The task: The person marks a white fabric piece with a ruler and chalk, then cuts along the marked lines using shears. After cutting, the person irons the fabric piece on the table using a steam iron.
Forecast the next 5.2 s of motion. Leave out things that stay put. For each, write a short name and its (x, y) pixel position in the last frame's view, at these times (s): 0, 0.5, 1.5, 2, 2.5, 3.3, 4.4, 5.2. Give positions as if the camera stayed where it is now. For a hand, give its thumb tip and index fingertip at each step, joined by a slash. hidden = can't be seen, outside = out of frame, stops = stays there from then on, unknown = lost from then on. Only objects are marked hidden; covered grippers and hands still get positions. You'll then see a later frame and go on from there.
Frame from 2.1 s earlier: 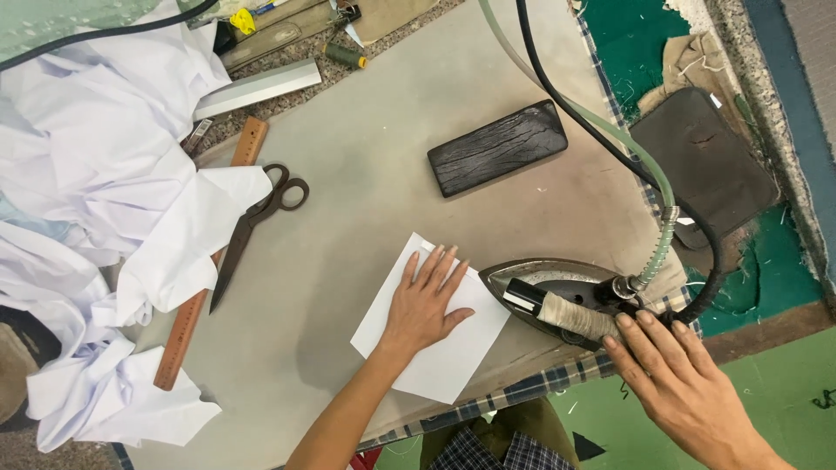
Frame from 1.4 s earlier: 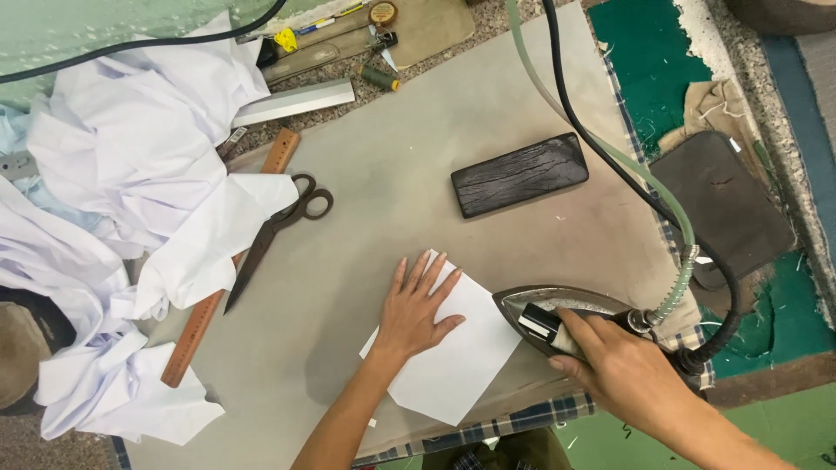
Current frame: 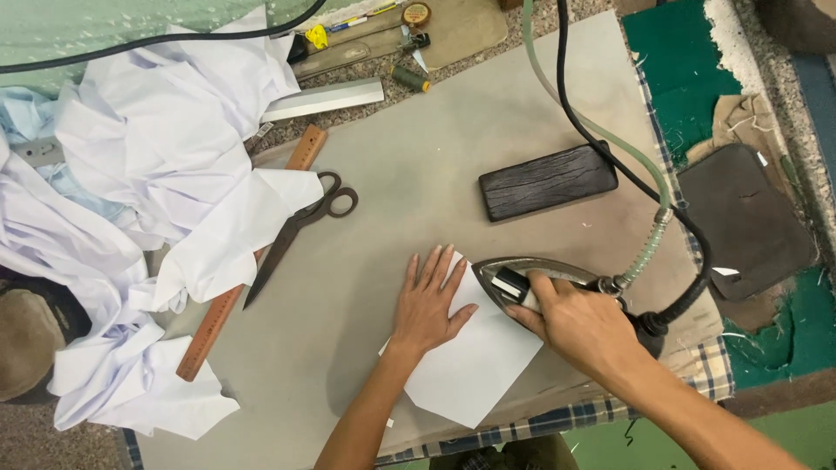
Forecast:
steam iron: (556, 299) (550, 296) (546, 313) (538, 306) (537, 303) (539, 294) (686, 321) (686, 311)
dark wooden block: (549, 181) (557, 179) (311, 345) (314, 387) (337, 256) (369, 250) (523, 300) (575, 162)
left hand: (477, 304)/(465, 261) (528, 214)/(534, 172) (316, 380)/(302, 355) (346, 396)/(319, 364) (361, 270)/(347, 234) (395, 265)/(392, 229) (511, 324)/(549, 287) (574, 195)/(574, 148)
right hand: (517, 312)/(533, 281) (496, 296)/(526, 283) (497, 302)/(531, 286) (498, 300)/(534, 287) (505, 307)/(534, 280) (522, 287)/(527, 287) (690, 345)/(713, 301) (686, 302)/(680, 282)

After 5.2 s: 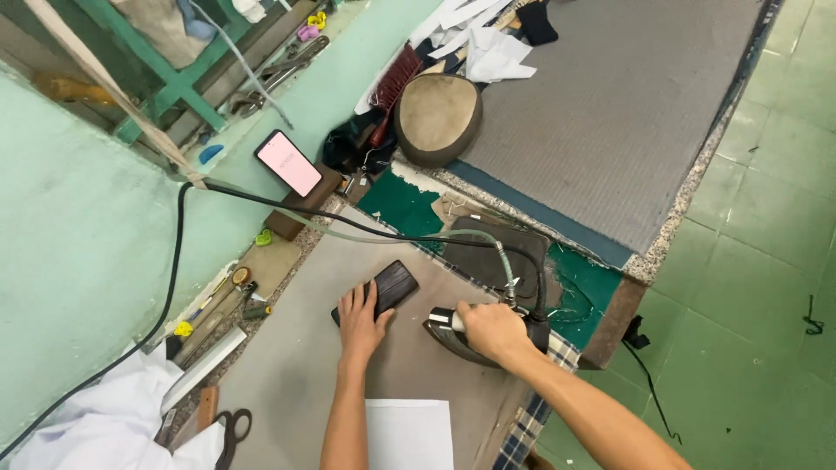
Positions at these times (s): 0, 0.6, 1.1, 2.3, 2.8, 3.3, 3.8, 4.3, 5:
steam iron: (481, 333) (453, 313) (478, 370) (480, 377) (483, 378) (483, 375) (486, 375) (463, 379) (471, 369)
white fabric pocket piece: (408, 437) (408, 437) outside outside outside outside outside stops
left hand: (390, 311)/(371, 286) (336, 445)/(318, 419) (388, 422)/(382, 405) (380, 441)/(380, 444) outside/(378, 458) outside/(370, 453) outside/(389, 446) outside/(387, 450) outside/(411, 457)
right hand: (476, 328)/(468, 319) (450, 301)/(437, 294) (475, 358)/(474, 344) (481, 369)/(483, 356) (479, 370)/(483, 357) (486, 364)/(485, 356) (486, 363)/(487, 360) (459, 370)/(454, 365) (467, 359)/(469, 349)

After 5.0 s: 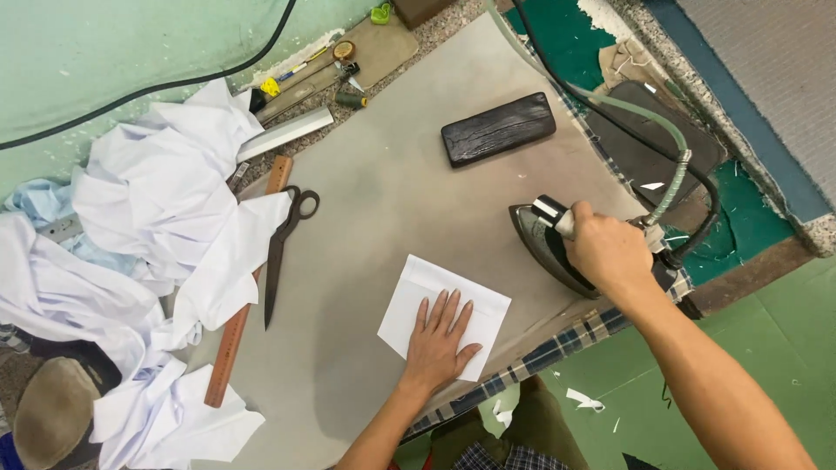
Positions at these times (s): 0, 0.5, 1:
steam iron: (577, 248) (590, 197) (590, 190)
left hand: (481, 343)/(470, 301) (479, 338)/(464, 298) (466, 336)/(448, 298)
right hand: (579, 236)/(587, 227) (581, 179)/(601, 165) (573, 175)/(603, 161)

